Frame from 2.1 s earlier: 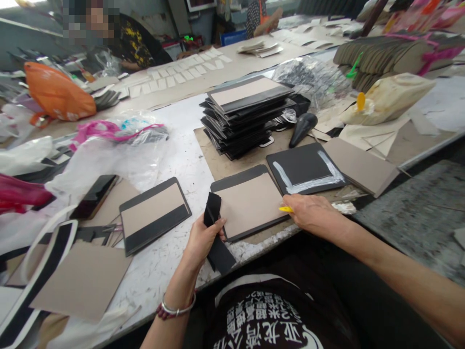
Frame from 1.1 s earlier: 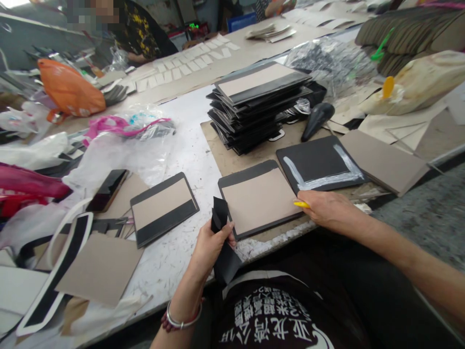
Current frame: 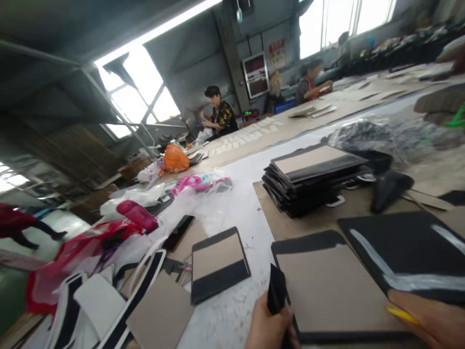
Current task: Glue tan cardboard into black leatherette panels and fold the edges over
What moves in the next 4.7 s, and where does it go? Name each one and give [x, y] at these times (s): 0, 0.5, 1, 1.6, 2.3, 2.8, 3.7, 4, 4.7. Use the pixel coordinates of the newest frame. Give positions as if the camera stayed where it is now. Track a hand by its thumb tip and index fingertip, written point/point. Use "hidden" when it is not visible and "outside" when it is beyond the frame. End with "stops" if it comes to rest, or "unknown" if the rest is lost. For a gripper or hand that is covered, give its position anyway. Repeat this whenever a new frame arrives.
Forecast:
yellow-handled glue brush: hidden hidden [405, 299] [407, 308] [408, 308] [408, 313] [404, 316] [400, 313] [398, 315]
black leatherette strips: [278, 301] [278, 276] [277, 302] [283, 334] [283, 338] [284, 335] [287, 340] [286, 334] [288, 340]
black panel with tan cardboard: [331, 287] [316, 260] [330, 285] [325, 282] stops
left hand: [296, 306]/[287, 308] [281, 243]/[284, 245] [296, 306]/[287, 310] [296, 308]/[286, 316] [296, 307]/[287, 317] [299, 307]/[288, 319] [304, 311]/[287, 314] [305, 313]/[289, 314] [305, 312]/[290, 320]

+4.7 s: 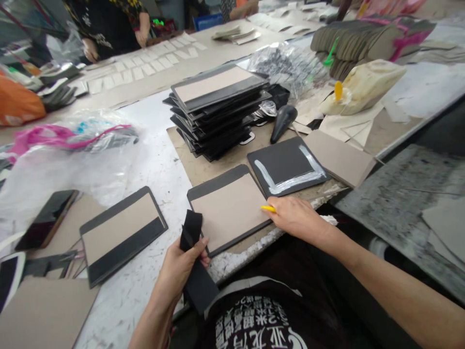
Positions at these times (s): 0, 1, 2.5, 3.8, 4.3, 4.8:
yellow-handled glue brush: [272, 209] [276, 212] [273, 213] [284, 200] [271, 178] [244, 136]
black leatherette strips: [196, 264] [193, 262] [192, 246] [195, 263] [161, 259] [127, 221]
black panel with tan cardboard: [230, 208] [228, 207] [230, 211] [229, 208] [207, 194] [157, 145]
left hand: [211, 237]/[201, 247] [209, 236]/[202, 244] [208, 231]/[201, 246] [203, 239]/[198, 236] [171, 230]/[168, 226] [136, 183]/[154, 188]
right hand: [266, 208]/[271, 212] [267, 210]/[275, 215] [273, 209]/[273, 216] [264, 203]/[270, 201] unknown

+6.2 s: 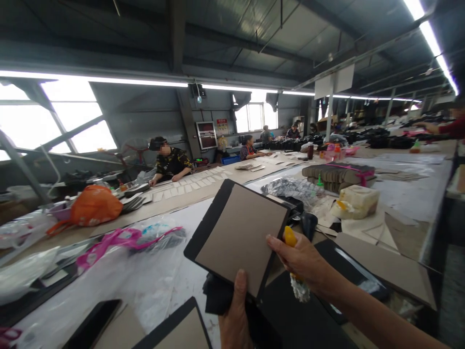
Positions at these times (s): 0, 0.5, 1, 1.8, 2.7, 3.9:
yellow-handled glue brush: [294, 260] [309, 249] [319, 271] hidden [391, 261] [383, 274]
black leatherette strips: [221, 296] [225, 306] outside outside outside hidden
black panel with tan cardboard: [237, 236] [258, 238] [281, 314] outside outside [293, 347]
left hand: [237, 270]/[235, 268] [201, 267]/[223, 300] [249, 306]/[248, 281] [277, 318]/[275, 315] [270, 321]/[265, 323] [272, 326]/[269, 331]
right hand: [266, 237]/[278, 250] [281, 237]/[302, 250] [302, 288]/[294, 293] unknown

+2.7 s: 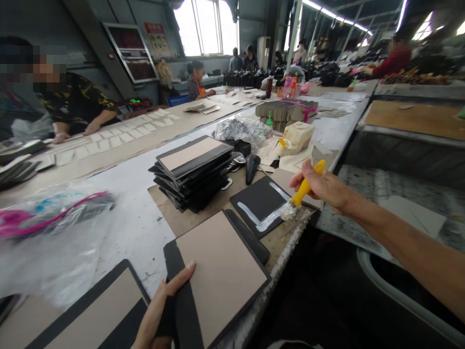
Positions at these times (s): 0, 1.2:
yellow-handled glue brush: [304, 189] [294, 202]
right hand: [298, 164]/[293, 189] [289, 184]/[287, 199]

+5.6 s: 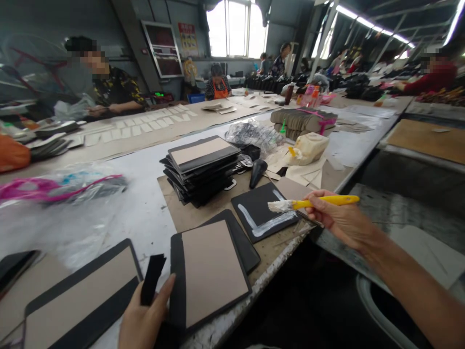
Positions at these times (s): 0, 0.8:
yellow-handled glue brush: [314, 203] [243, 215]
black leatherette strips: [153, 283] [169, 309]
left hand: [172, 276]/[164, 280] [183, 268]/[181, 266]
right hand: [309, 201]/[309, 201] [233, 211]/[239, 214]

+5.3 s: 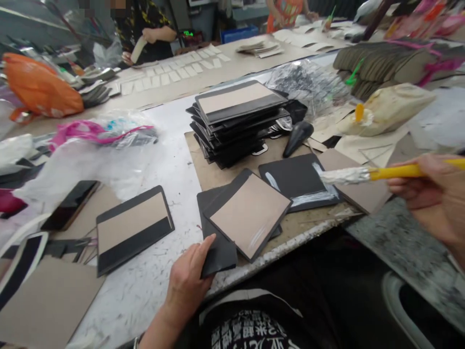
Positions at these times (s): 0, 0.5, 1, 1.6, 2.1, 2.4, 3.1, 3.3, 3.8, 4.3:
yellow-handled glue brush: hidden [338, 211] [265, 228] [297, 213] [274, 230] [263, 227] [333, 211] [360, 212] [290, 214] [322, 248]
black leatherette strips: [218, 256] [246, 285] [214, 280] [217, 275] [216, 276] [215, 278] [218, 276] [218, 275] [221, 273] [202, 285]
black panel with tan cardboard: [248, 212] [244, 212] [232, 212] [232, 211] [231, 212] [231, 212] [236, 213] stops
left hand: [208, 259]/[216, 239] [242, 265]/[248, 259] [209, 264]/[216, 253] [208, 263]/[219, 252] [209, 263]/[219, 253] [209, 262]/[219, 252] [212, 265]/[219, 252] [212, 264]/[220, 252] [206, 263]/[219, 253] [208, 279]/[222, 281]

